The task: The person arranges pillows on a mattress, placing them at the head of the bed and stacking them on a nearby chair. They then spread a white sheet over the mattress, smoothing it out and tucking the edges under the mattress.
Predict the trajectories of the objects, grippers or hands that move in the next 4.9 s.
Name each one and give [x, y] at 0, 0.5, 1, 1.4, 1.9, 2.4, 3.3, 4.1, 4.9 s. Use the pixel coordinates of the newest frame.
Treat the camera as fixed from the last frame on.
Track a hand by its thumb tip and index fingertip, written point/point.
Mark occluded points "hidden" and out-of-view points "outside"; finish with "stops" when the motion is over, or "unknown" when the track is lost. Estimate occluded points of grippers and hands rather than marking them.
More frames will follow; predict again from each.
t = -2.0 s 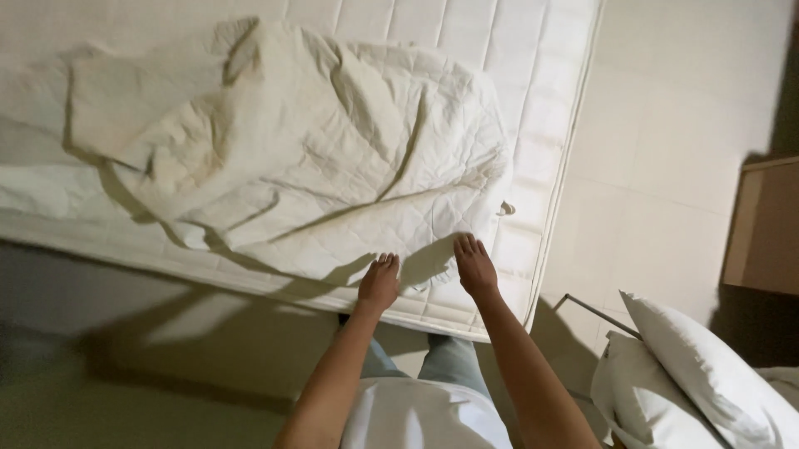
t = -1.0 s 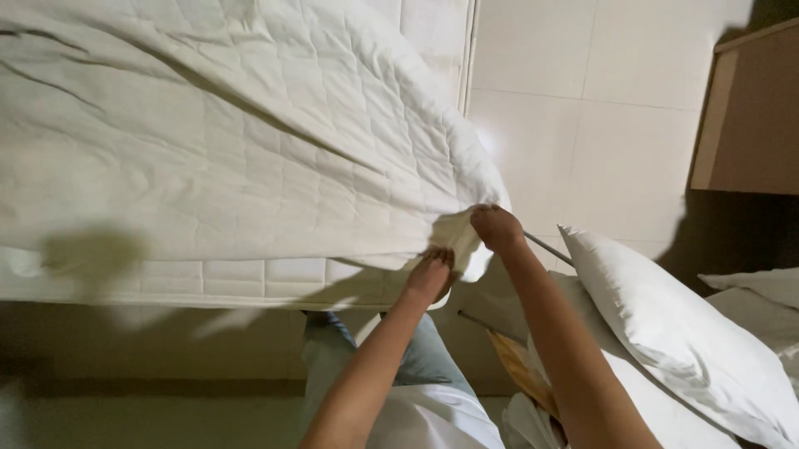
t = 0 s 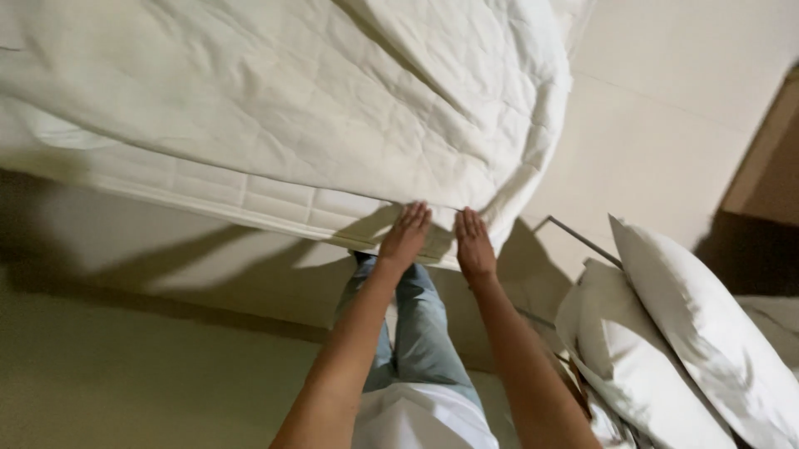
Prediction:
white quilted sheet: [250, 81] [269, 90] [236, 108] [252, 187] stops
left hand: [422, 231]/[429, 209] [393, 233]/[401, 211] [389, 303]/[396, 275] [412, 326]/[407, 287] [388, 318]/[364, 279] [372, 357]/[327, 334] [408, 307]/[360, 311] [420, 243]/[379, 253] [453, 139]/[414, 153]
right hand: [467, 236]/[461, 212] [437, 249]/[432, 226] [440, 322]/[437, 292] [492, 351]/[490, 315] [486, 321]/[479, 281] [451, 287]/[426, 259] [431, 204]/[403, 194] [459, 145]/[435, 138] [456, 45]/[421, 57]

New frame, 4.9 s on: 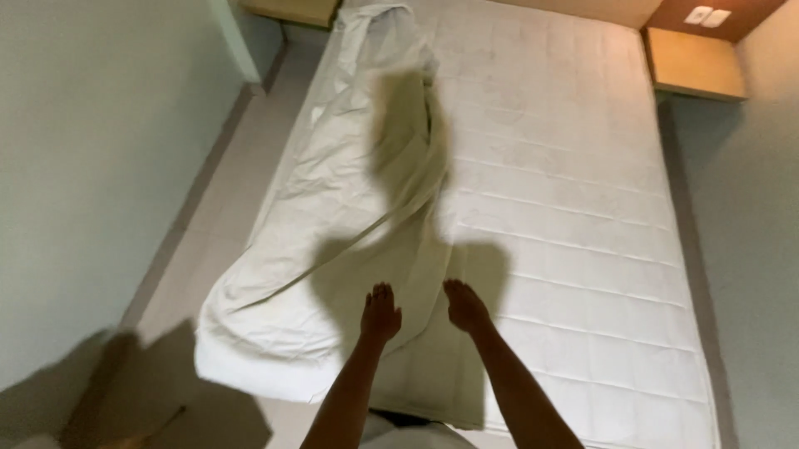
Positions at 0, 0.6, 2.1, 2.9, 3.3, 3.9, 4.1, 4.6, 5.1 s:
white quilted sheet: [350, 200] [350, 200] [358, 238] [346, 235] stops
left hand: [399, 308]/[386, 284] [424, 300]/[408, 285] [458, 362]/[446, 340] [548, 420]/[514, 392] [644, 448]/[608, 411] outside/[756, 439] outside/[798, 440] outside outside
right hand: [457, 298]/[446, 280] [440, 271]/[425, 259] [471, 337]/[460, 324] [581, 390]/[562, 360] [667, 445]/[651, 406] outside outside outside outside

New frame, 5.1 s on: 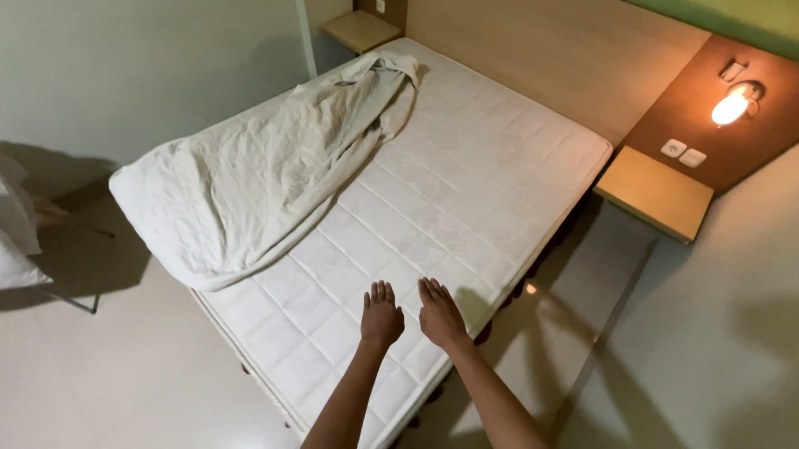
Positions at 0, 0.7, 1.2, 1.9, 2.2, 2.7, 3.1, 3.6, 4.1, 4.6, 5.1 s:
white quilted sheet: [262, 172] [262, 172] [262, 172] [262, 172] [262, 172] [262, 172] [262, 172] [262, 172] [262, 172] [262, 172] [302, 150]
left hand: [400, 311]/[386, 285] [452, 253]/[441, 233] [463, 198]/[450, 182] [456, 177]/[439, 168] [452, 180]/[434, 174] [426, 179]/[411, 175] [383, 171]/[371, 163] [374, 164]/[364, 157] [375, 169]/[364, 161] [382, 185]/[372, 179] [341, 138]/[340, 141]
right hand: [424, 309]/[423, 281] [489, 246]/[485, 224] [494, 197]/[489, 178] [477, 161]/[466, 151] [471, 159]/[459, 151] [447, 166]/[436, 160] [405, 165]/[395, 154] [397, 158]/[387, 147] [398, 159]/[389, 152] [398, 154]/[387, 145] [366, 125]/[355, 116]

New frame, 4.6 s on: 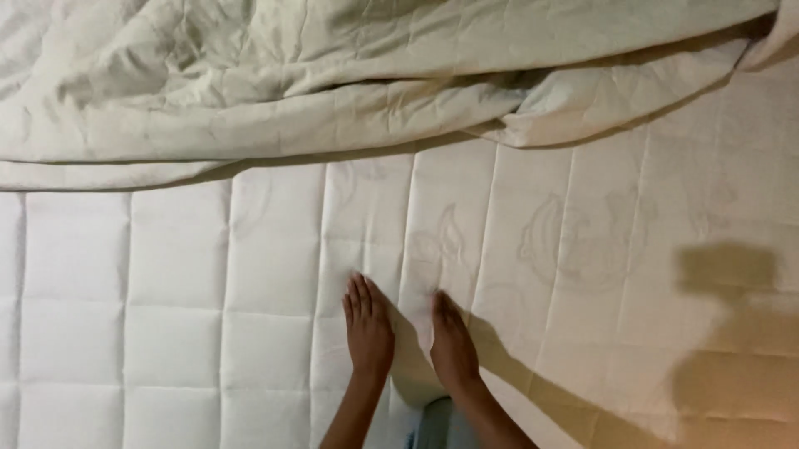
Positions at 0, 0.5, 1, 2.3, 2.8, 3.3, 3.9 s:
white quilted sheet: [350, 75] [324, 47] [229, 46] [415, 110] [377, 106] [370, 122] [350, 111]
left hand: [381, 291]/[371, 262] [412, 82]/[408, 83] [395, 32]/[391, 35] [470, 259]/[468, 235] [337, 177]/[331, 147] [349, 193]/[343, 166] [308, 183]/[291, 153]
right hand: [474, 247]/[471, 209] [485, 93]/[478, 52] [473, 55]/[459, 23] [534, 237]/[525, 218] [435, 203]/[468, 166] [427, 189]/[450, 145] [441, 184]/[450, 138]

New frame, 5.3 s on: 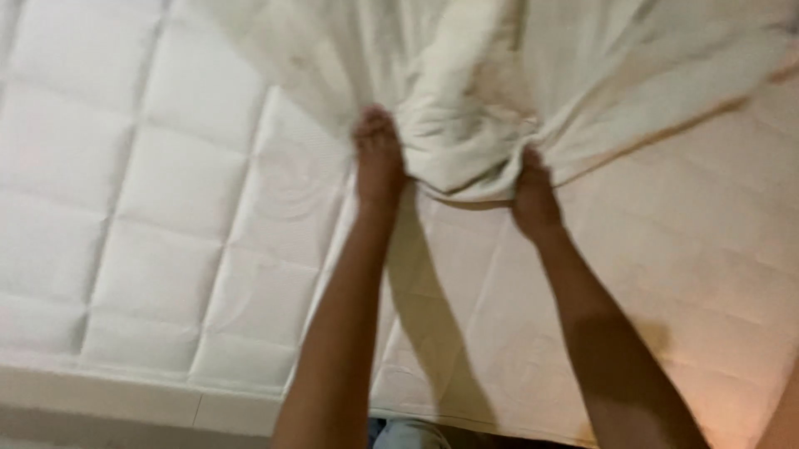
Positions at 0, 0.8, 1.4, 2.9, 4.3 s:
white quilted sheet: [481, 62] [460, 116] [456, 138] [341, 165] [327, 258]
left hand: [391, 144]/[380, 111] [372, 220]/[364, 190] [376, 314]/[377, 264] [183, 257]/[176, 217] outside
right hand: [522, 182]/[530, 151] [522, 246]/[522, 214] [521, 309]/[529, 264] [294, 321]/[298, 257] outside

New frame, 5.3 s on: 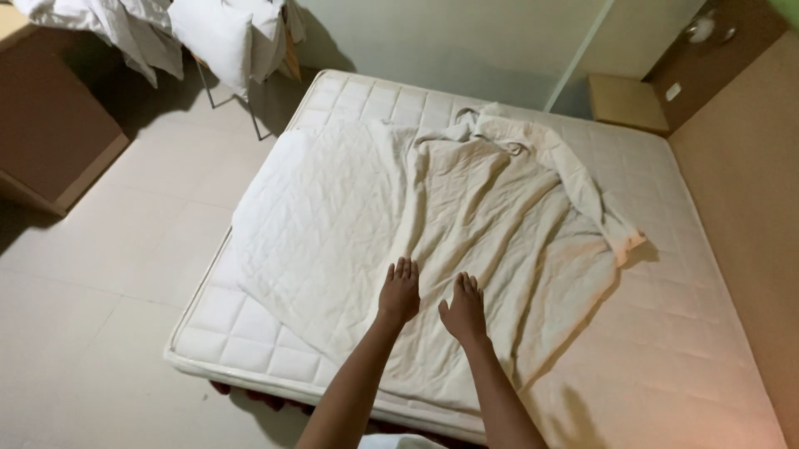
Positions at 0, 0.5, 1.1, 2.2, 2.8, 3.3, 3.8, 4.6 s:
white quilted sheet: [431, 243] [431, 243] [431, 243] [431, 243] [431, 243] [431, 243] [431, 243] [401, 192]
left hand: [410, 290]/[411, 261] [350, 300]/[351, 268] [308, 277]/[314, 249] [251, 237]/[261, 212] [238, 219]/[254, 200] [243, 214]/[262, 200] [296, 230]/[312, 218] [321, 147]/[327, 133]
right hand: [442, 301]/[461, 273] [384, 305]/[403, 275] [342, 288]/[363, 262] [300, 255]/[315, 230] [267, 251]/[290, 228] [262, 236]/[287, 217] [310, 240]/[326, 224] [325, 152]/[341, 139]

